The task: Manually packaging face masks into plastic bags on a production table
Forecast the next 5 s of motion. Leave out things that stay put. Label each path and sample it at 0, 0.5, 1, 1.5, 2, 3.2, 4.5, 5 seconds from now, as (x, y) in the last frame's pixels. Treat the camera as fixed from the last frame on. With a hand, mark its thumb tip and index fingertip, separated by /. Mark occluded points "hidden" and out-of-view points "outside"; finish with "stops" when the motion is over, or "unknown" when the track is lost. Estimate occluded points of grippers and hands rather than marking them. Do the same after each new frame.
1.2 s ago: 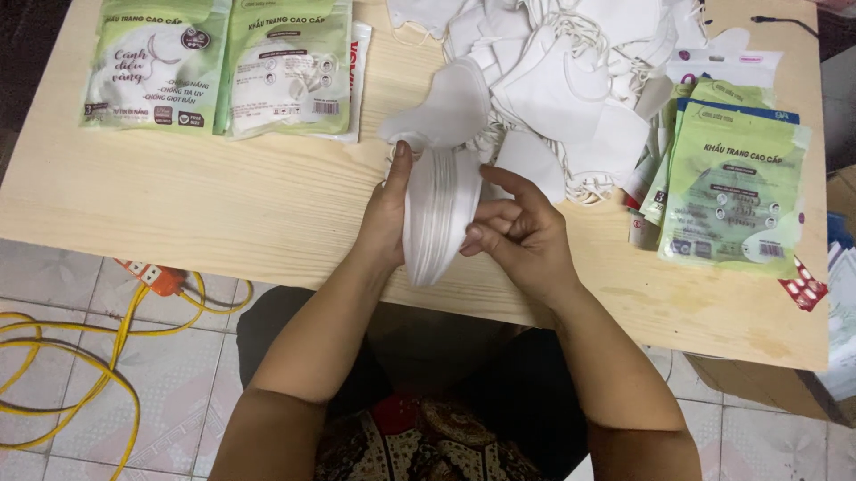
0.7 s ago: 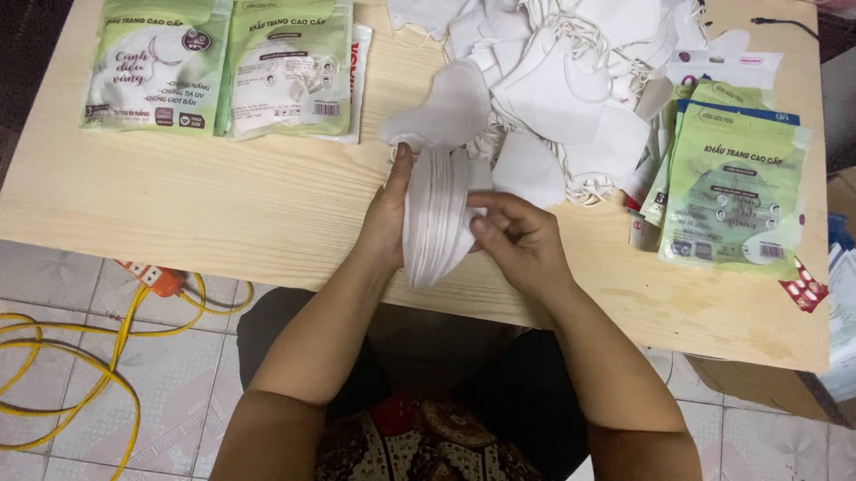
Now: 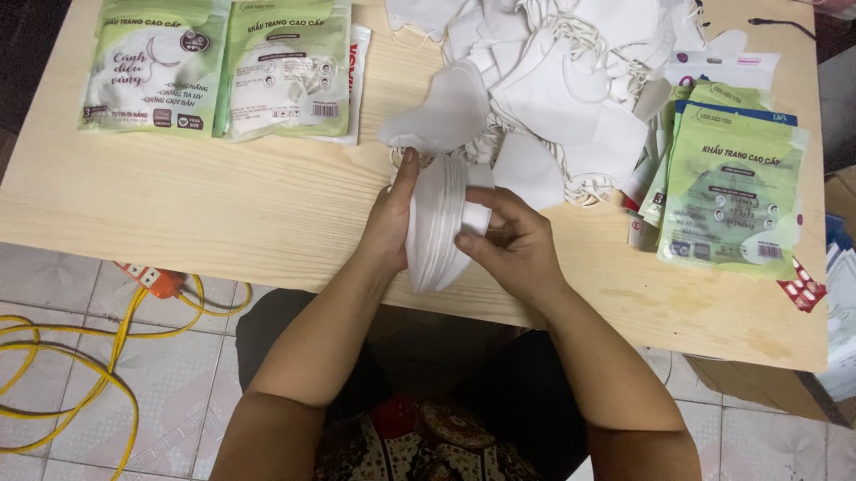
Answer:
left hand: (415, 151)/(446, 172) (419, 150)/(446, 172) (417, 145)/(446, 171) (418, 145)/(446, 172) (416, 145)/(447, 169) (417, 147)/(437, 174) (417, 144)/(438, 175) (452, 180)/(433, 180)
right hand: (465, 239)/(472, 199) (480, 228)/(476, 195) (481, 226)/(477, 194) (464, 232)/(470, 194) (477, 230)/(481, 180) (466, 228)/(471, 178) (469, 227)/(471, 189) (466, 241)/(478, 177)

